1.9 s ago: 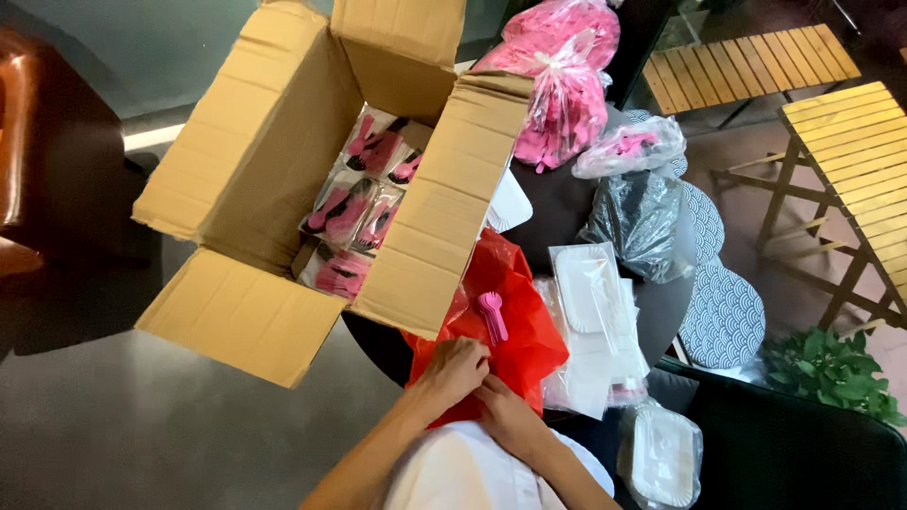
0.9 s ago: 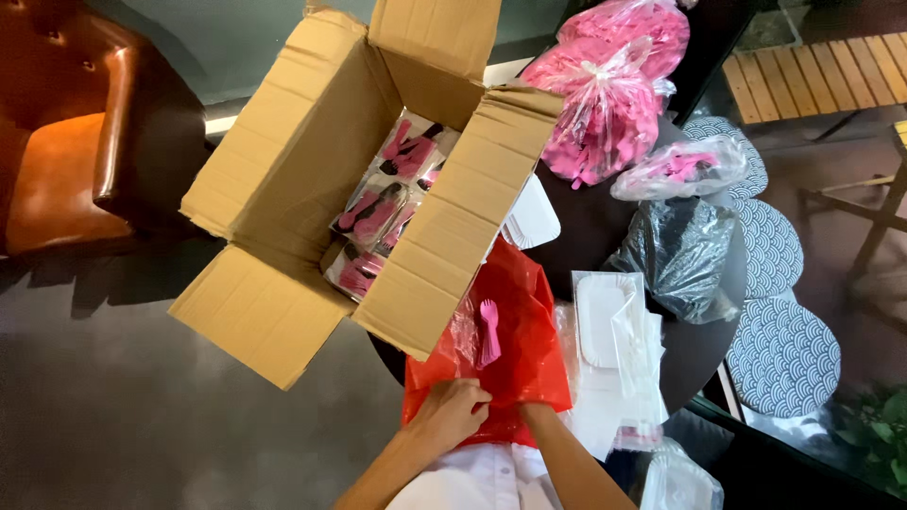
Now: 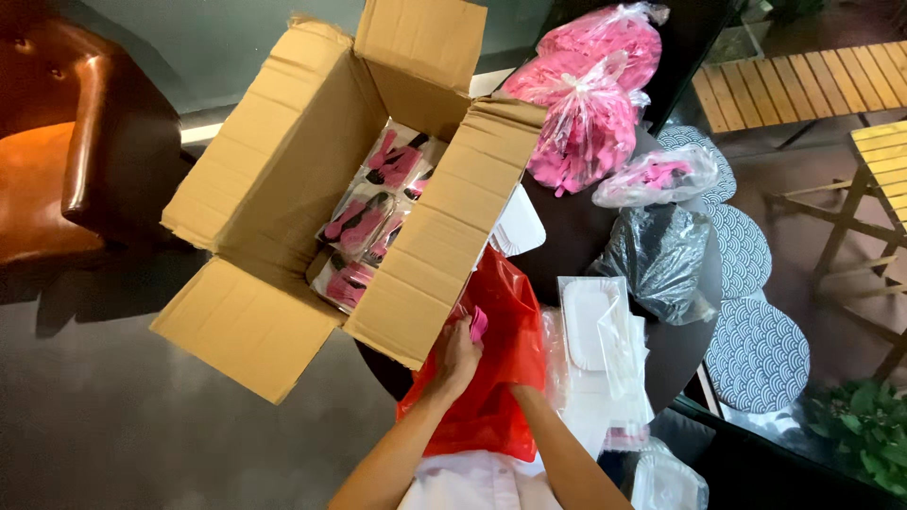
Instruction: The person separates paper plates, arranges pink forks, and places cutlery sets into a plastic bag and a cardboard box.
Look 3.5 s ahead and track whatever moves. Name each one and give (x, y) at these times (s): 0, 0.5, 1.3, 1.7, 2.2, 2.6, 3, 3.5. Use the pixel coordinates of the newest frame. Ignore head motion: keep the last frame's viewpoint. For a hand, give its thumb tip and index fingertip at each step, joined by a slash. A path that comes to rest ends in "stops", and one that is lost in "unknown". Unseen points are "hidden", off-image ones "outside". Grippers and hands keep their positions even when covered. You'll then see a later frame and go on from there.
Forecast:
bunch of pink plastic forks: (476, 326) (469, 312) (484, 304) (479, 314) stops
black dotted cake knife: hidden hidden (602, 461) (630, 443) (625, 372) (632, 342) (628, 325) (626, 344)
clear bag with white paper plates: (598, 334) (598, 334) (598, 334) (598, 334) (604, 319) (628, 326) (627, 312) (617, 336)
left hand: (478, 340)/(469, 320) (474, 324)/(466, 301) (483, 317)/(484, 322) (564, 344)/(569, 335) (597, 285)/(589, 265) (595, 282)/(600, 273) (587, 259)/(615, 255) (569, 258)/(614, 256)
right hand: (514, 348)/(515, 334) (515, 375)/(518, 379) outside (641, 493)/(636, 488) (625, 420)/(626, 412) (649, 405)/(648, 390) (653, 404)/(652, 381) (632, 434)/(645, 410)

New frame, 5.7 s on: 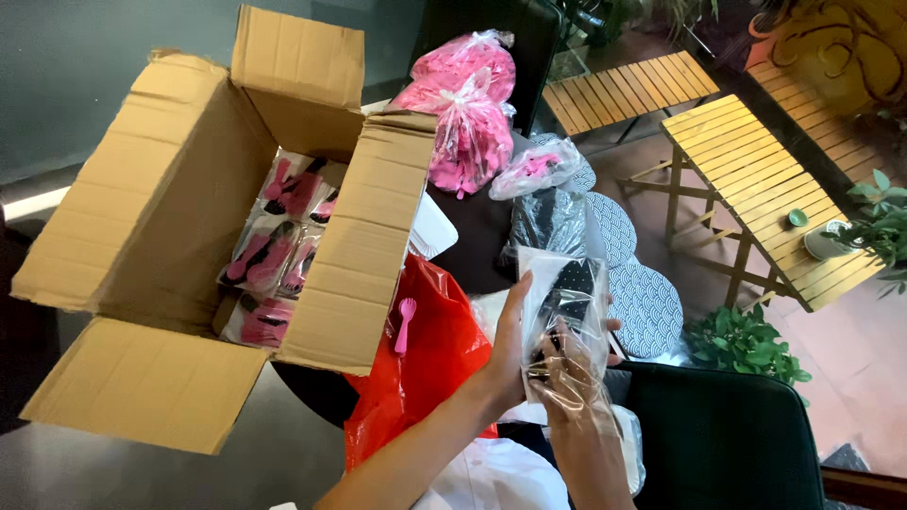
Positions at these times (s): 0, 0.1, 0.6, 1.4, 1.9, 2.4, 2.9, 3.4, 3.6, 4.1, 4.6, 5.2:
bunch of pink plastic forks: (404, 324) (404, 324) (404, 324) hidden hidden (453, 332) (538, 341) (530, 323) (526, 322) (541, 321) (546, 317) (522, 308)
black dotted cake knife: (561, 312) (568, 307) (555, 329) (298, 273) (254, 316) (346, 250) (457, 264) (487, 284) (488, 287) (510, 296) (513, 304) (525, 316)
clear bag with white paper plates: (564, 323) (563, 326) (562, 350) (310, 284) (267, 329) (355, 264) (469, 280) (498, 295) (501, 298) (516, 305) (521, 315) (532, 325)
left hand: (531, 275)/(594, 289) (525, 275)/(602, 292) (517, 278)/(596, 297) (253, 270)/(283, 244) (210, 311)/(257, 260) (307, 237)/(356, 205) (423, 244)/(474, 224) (457, 264)/(518, 245) (458, 263)/(518, 246) (480, 269)/(543, 258) (484, 275)/(548, 267) (495, 271)/(567, 278)
right hand: (532, 479)/(541, 422) (531, 423)/(542, 363) (532, 406)/(555, 377) (396, 346)/(424, 331) (406, 338)/(423, 327) (459, 353)/(450, 351) (547, 370)/(553, 345) (537, 353)/(549, 324) (533, 352)/(547, 329) (547, 356)/(566, 330) (552, 359)/(568, 334) (544, 398)/(543, 366)

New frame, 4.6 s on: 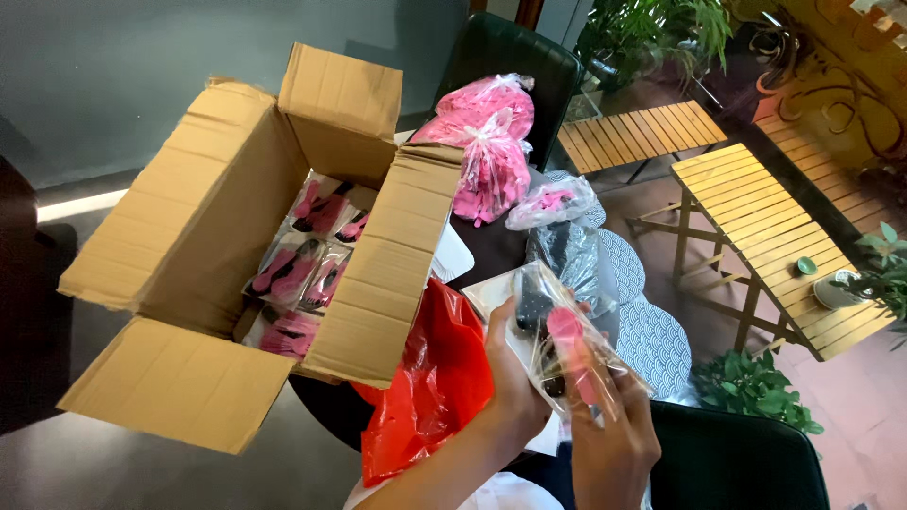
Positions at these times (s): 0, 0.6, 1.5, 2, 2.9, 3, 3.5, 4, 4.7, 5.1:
bunch of pink plastic forks: (570, 340) (546, 330) (560, 334) (573, 336) (576, 338) (574, 335) (576, 335) (582, 345) (576, 332) (576, 331)
black dotted cake knife: (539, 326) (548, 338) (561, 344) (567, 347) (579, 344) (579, 341) (581, 342) (579, 352) (581, 343) (580, 343)
clear bag with white paper plates: (546, 337) (555, 348) (567, 356) (575, 361) (574, 361) (573, 360) (570, 360) (580, 369) (572, 363) (570, 362)
left hand: (513, 296)/(573, 292) (522, 294)/(590, 305) (539, 295)/(611, 314) (547, 299)/(615, 315) (550, 310)/(614, 323) (551, 307)/(603, 314) (550, 308)/(607, 317) (565, 313)/(626, 326) (548, 307)/(612, 322) (559, 294)/(603, 321)
right hand: (574, 382)/(592, 358) (564, 422)/(565, 388) (564, 444)/(576, 413) (567, 432)/(581, 397) (558, 428)/(565, 383) (565, 420)/(570, 375) (561, 431)/(567, 383) (597, 408)/(624, 401) (554, 435)/(556, 385) (558, 436)/(562, 388)

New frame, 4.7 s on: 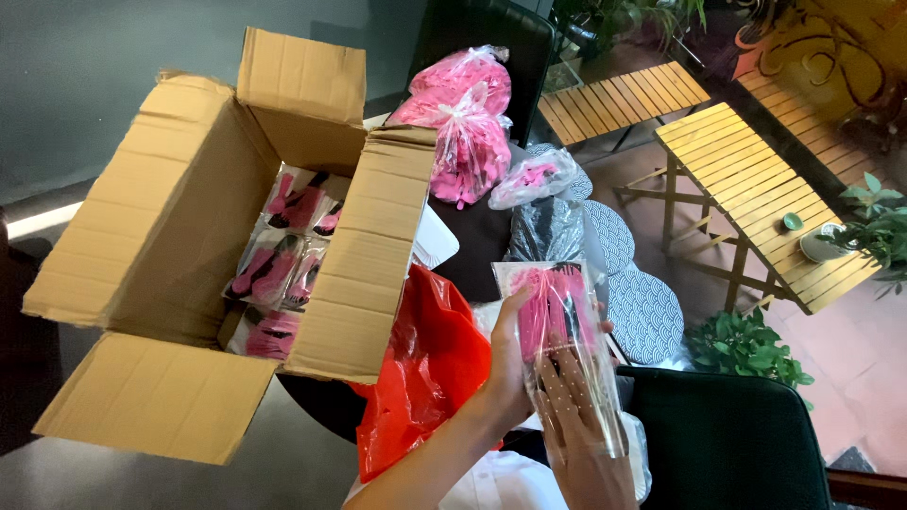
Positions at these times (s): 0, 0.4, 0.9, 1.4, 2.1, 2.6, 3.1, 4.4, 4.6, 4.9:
bunch of pink plastic forks: (550, 312) (548, 311) (535, 312) (538, 402) hidden hidden hidden hidden hidden hidden
black dotted cake knife: (564, 319) (562, 319) (547, 330) hidden hidden hidden hidden hidden hidden hidden
clear bag with white paper plates: (556, 340) (553, 339) (549, 347) (538, 408) (521, 395) (529, 384) (529, 369) stops
left hand: (528, 285)/(593, 296) (537, 271)/(584, 295) (506, 284)/(566, 294) (523, 439)/(541, 390) (506, 355)/(502, 369) (499, 338)/(502, 337) (498, 328)/(497, 328) stops
right hand: (544, 412)/(542, 363) (547, 413)/(548, 365) (596, 399)/(600, 380) (572, 393)/(565, 374) (557, 363)/(561, 359) (551, 345)/(554, 345) (557, 331)/(560, 325) (502, 318)/(502, 319) (498, 313)/(500, 315) (500, 321)/(501, 321)

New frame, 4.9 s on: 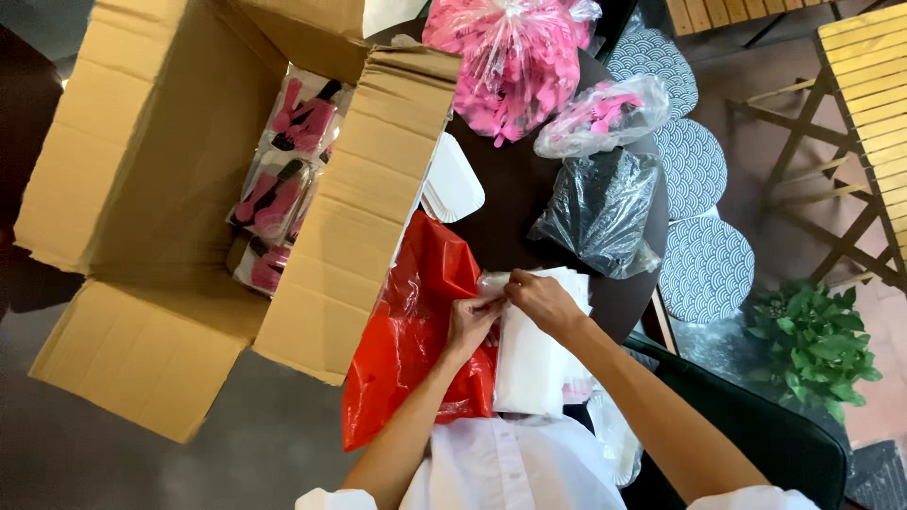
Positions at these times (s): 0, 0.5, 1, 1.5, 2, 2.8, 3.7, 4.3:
right hand: (513, 297)/(514, 296) (534, 299)/(528, 298) (528, 305)/(520, 306) (517, 298)/(519, 299) (516, 303)/(516, 292) (507, 299)/(505, 298) (516, 300)/(509, 301) (711, 325)/(700, 327)

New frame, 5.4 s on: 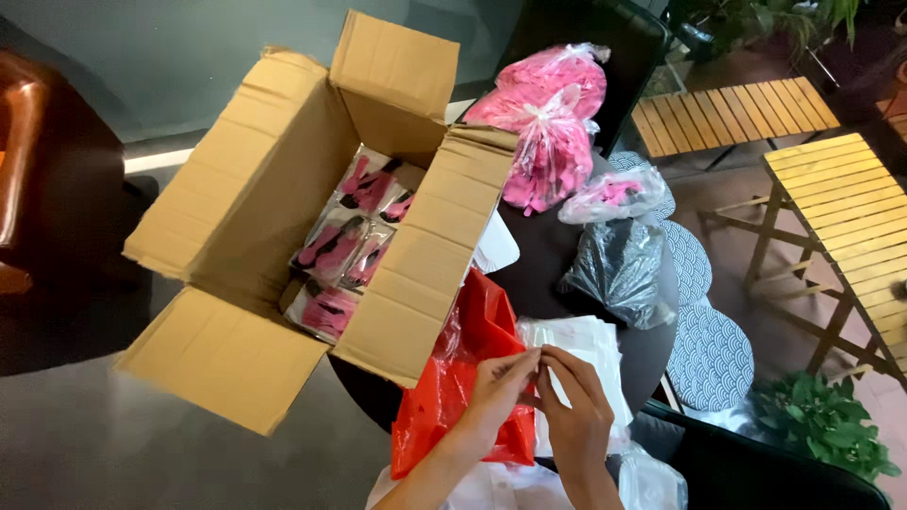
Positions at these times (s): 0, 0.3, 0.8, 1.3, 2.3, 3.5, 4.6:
left hand: (537, 352)/(547, 350) (541, 361)/(558, 347) (555, 388)/(564, 371) (565, 424)/(569, 413) (574, 417)/(583, 410) (572, 430)/(581, 421) (633, 208)/(641, 220)
right hand: (540, 372)/(543, 353) (547, 366)/(551, 351) (567, 376)/(569, 362) (557, 415)/(556, 405) (569, 406)/(578, 386) (573, 425)/(572, 400) (572, 398)/(567, 386)

